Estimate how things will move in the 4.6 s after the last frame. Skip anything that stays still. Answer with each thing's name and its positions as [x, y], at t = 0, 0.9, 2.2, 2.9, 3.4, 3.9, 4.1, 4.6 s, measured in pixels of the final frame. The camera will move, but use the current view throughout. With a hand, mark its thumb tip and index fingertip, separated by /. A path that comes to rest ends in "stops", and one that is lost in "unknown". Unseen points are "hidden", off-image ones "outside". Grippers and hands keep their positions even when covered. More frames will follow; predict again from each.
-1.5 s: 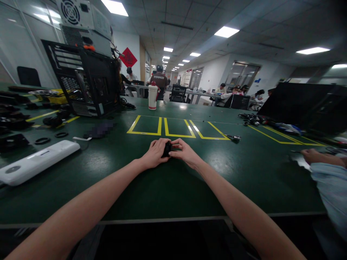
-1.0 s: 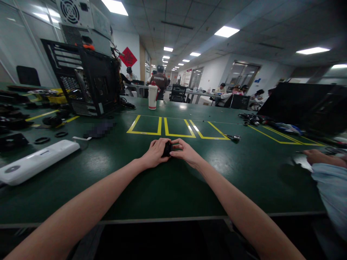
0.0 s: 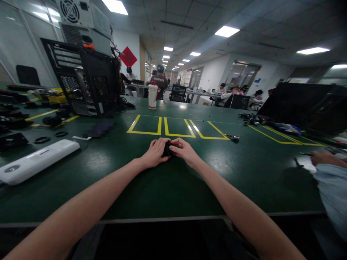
black cylindrical lens part: [167, 149] [168, 148] [153, 191] [117, 198] [82, 186] [52, 175] [106, 156] [162, 139]
left hand: [169, 157]/[172, 142] [169, 156]/[171, 141] [156, 204]/[164, 181] [122, 201]/[128, 193] unknown
right hand: [171, 147]/[171, 144] [171, 153]/[175, 145] [157, 204]/[163, 174] [168, 196]/[168, 181] [213, 180]/[208, 176] [213, 182]/[207, 177] [202, 179]/[198, 175] [167, 138]/[165, 135]

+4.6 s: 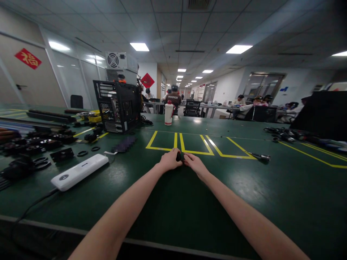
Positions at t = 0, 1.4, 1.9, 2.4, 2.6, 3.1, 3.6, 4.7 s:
black cylindrical lens part: [180, 157] [183, 160] [183, 160] [183, 160] [184, 160] [183, 160] [183, 160] [183, 164]
left hand: [183, 162]/[181, 153] [184, 167]/[185, 152] [184, 168]/[186, 152] [184, 168]/[186, 152] [185, 168]/[186, 152] [184, 168]/[186, 152] [184, 168]/[186, 152] [185, 173]/[187, 156]
right hand: [185, 156]/[183, 153] [186, 160]/[184, 154] [186, 160]/[184, 154] [186, 160]/[185, 154] [186, 160]/[184, 154] [186, 160]/[184, 153] [186, 160]/[184, 154] [186, 166]/[185, 159]

